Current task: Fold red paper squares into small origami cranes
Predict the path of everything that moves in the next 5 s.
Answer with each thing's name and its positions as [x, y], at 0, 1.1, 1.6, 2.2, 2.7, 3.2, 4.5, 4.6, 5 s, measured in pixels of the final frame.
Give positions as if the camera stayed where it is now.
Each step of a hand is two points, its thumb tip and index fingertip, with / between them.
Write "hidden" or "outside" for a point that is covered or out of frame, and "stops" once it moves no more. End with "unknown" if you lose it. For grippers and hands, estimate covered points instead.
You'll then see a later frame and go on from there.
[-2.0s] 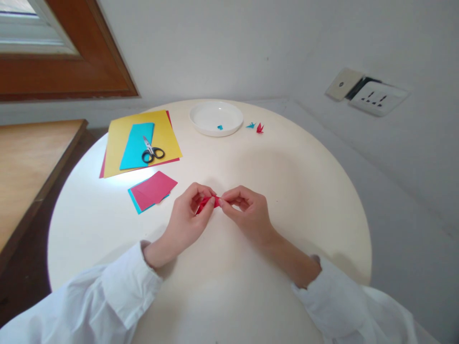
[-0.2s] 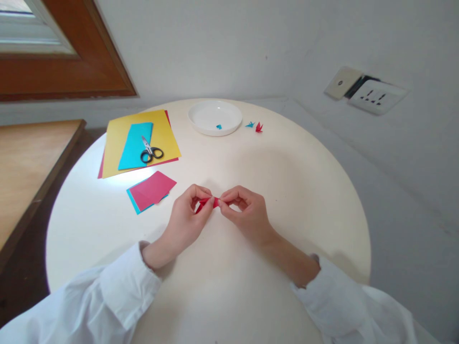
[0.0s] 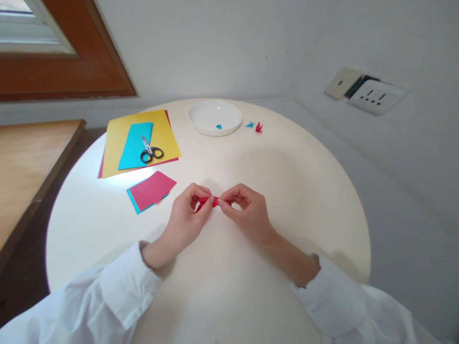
red folded origami paper: [212, 202] [212, 199] [213, 199] [213, 199] [214, 199] [214, 199] [214, 199] [215, 198] [217, 193]
right hand: [219, 202]/[225, 203] [225, 192]/[226, 189] [223, 199]/[220, 193] [223, 197]/[223, 193] [224, 193]/[226, 192] [222, 195]/[223, 200] [218, 200]/[218, 204] [219, 199]/[219, 204] [224, 195]/[224, 200]

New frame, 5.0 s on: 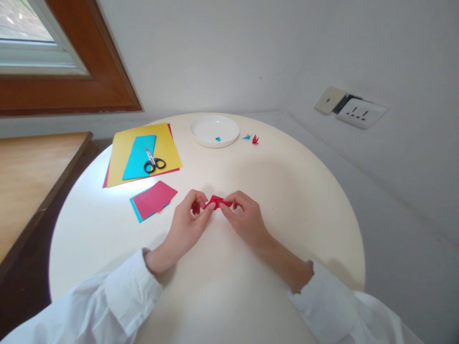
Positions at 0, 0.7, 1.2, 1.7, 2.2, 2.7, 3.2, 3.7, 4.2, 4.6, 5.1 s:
red folded origami paper: [217, 202] [219, 201] [219, 201] [219, 200] [220, 202] [218, 205] [218, 202] [217, 202] [219, 205] [220, 208] [220, 211]
left hand: [212, 203]/[206, 207] [217, 206]/[209, 204] [215, 206]/[206, 204] [221, 207]/[214, 201] [224, 208]/[221, 199] [220, 206]/[221, 199] [219, 206]/[220, 197] [219, 206]/[218, 199] [215, 211]/[221, 206] [214, 211]/[221, 210] [214, 212]/[220, 213]
right hand: [223, 204]/[223, 208] [223, 202]/[223, 205] [223, 204]/[223, 207] [224, 200]/[223, 202] [223, 199]/[221, 203] [223, 203]/[215, 203] [225, 205]/[214, 205] [226, 206]/[212, 205] [223, 203]/[222, 207] stops

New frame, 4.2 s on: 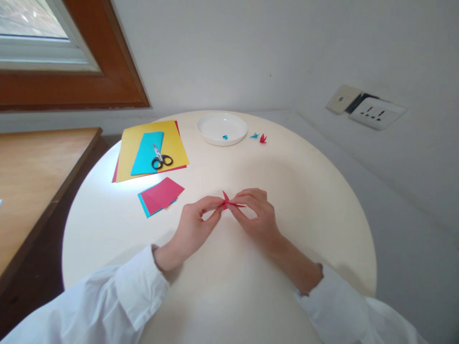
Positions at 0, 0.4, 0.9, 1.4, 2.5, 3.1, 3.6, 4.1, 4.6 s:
left hand: [222, 209]/[228, 205] [221, 210]/[228, 209] [221, 211]/[228, 212] [226, 210]/[229, 211] [225, 211]/[225, 216] [222, 206]/[225, 212] [223, 205]/[224, 210] [222, 202]/[221, 208] [229, 207]/[229, 209]

